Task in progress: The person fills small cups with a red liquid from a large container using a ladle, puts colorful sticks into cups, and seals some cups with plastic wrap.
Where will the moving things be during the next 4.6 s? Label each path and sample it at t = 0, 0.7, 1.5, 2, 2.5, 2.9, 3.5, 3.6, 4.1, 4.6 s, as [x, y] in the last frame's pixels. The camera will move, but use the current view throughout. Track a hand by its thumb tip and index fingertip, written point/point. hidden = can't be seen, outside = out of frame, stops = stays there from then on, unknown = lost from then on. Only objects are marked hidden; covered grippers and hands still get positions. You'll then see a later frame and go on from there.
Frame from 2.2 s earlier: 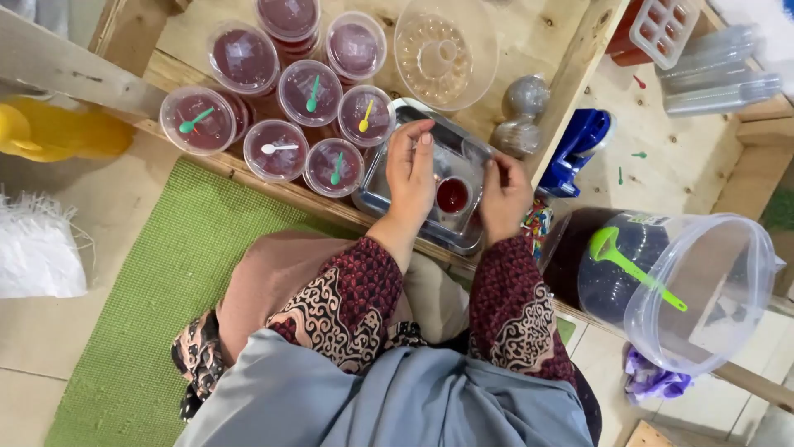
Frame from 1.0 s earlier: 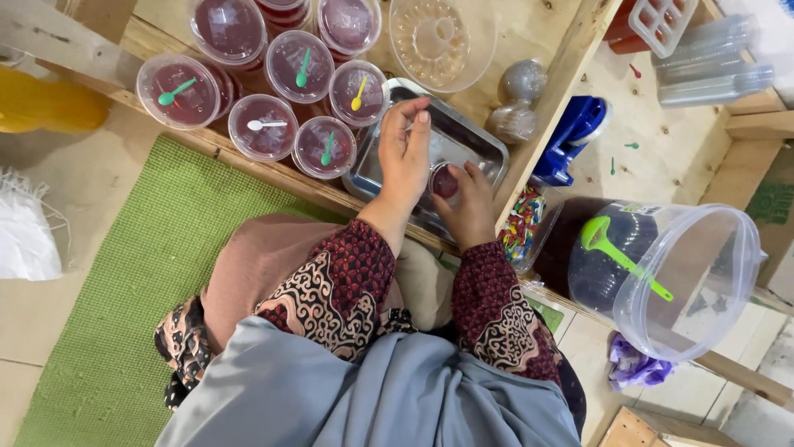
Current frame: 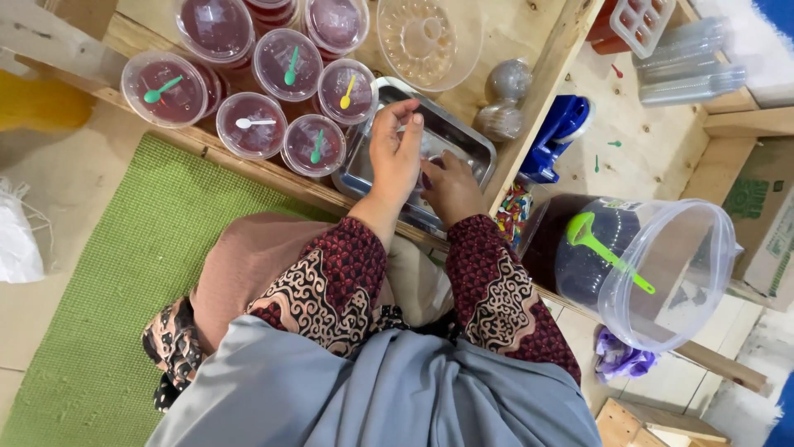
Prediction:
left hand: [417, 116]/[417, 103] [428, 122]/[425, 109] [430, 126]/[427, 112] [430, 127]/[427, 112] [433, 128]/[429, 114] [436, 131]/[433, 118] [438, 135]/[437, 121] stops
right hand: [423, 198]/[423, 160] [429, 195]/[451, 159] [424, 194]/[442, 154] [418, 179]/[429, 147] [412, 181]/[424, 151] [422, 169]/[433, 142] [420, 159]/[431, 139] [422, 161]/[433, 143] [429, 165]/[442, 152] [425, 170]/[431, 151]

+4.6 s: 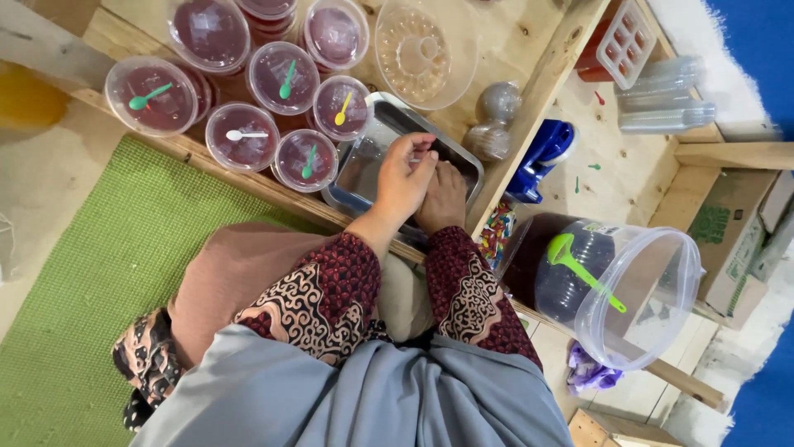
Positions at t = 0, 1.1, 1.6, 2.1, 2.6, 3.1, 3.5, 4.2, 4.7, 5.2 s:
left hand: [435, 155]/[434, 140] [437, 156]/[436, 141] [437, 166]/[436, 150] [433, 179]/[432, 164] [433, 182]/[433, 165] [439, 195]/[437, 177] [441, 203]/[443, 185] [444, 210]/[442, 192] stops
right hand: [417, 183]/[424, 165] [419, 186]/[433, 166] [470, 272]/[479, 261] [509, 257]/[514, 251] [491, 251]/[494, 245] [482, 249]/[485, 243] [475, 247]/[479, 241] stops

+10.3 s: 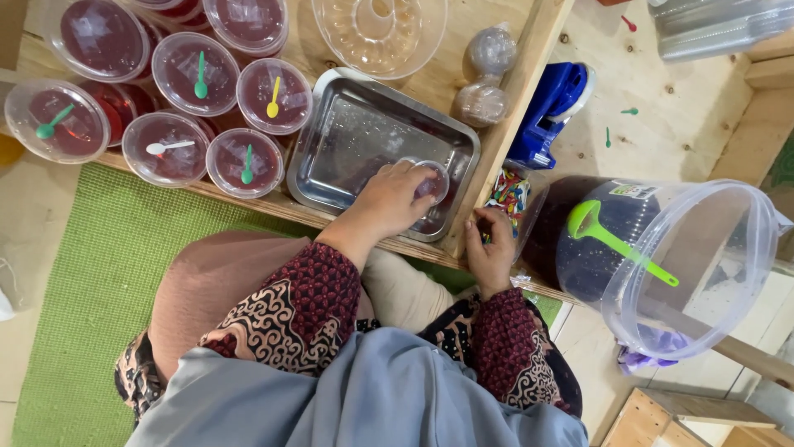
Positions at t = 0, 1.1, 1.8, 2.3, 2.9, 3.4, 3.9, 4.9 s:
small plastic cup of red liquid: [429, 183] [428, 185] [426, 181] [419, 183] stops
left hand: [430, 198]/[430, 176] [413, 170]/[425, 159] [413, 164]/[418, 150] [418, 169]/[420, 156] stops
right hand: [468, 222]/[476, 211] [469, 222]/[476, 212] [429, 200]/[441, 174] [421, 210]/[426, 188] stops

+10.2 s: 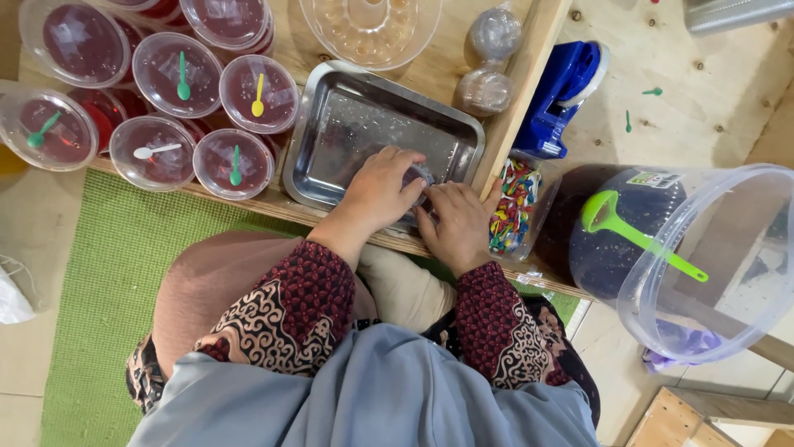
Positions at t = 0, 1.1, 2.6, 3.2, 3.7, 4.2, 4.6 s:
left hand: [419, 183]/[421, 159] [420, 184]/[420, 161] [413, 175]/[420, 158] [402, 176]/[408, 158] [392, 179]/[397, 161] [395, 179]/[399, 164] [396, 178]/[403, 167]

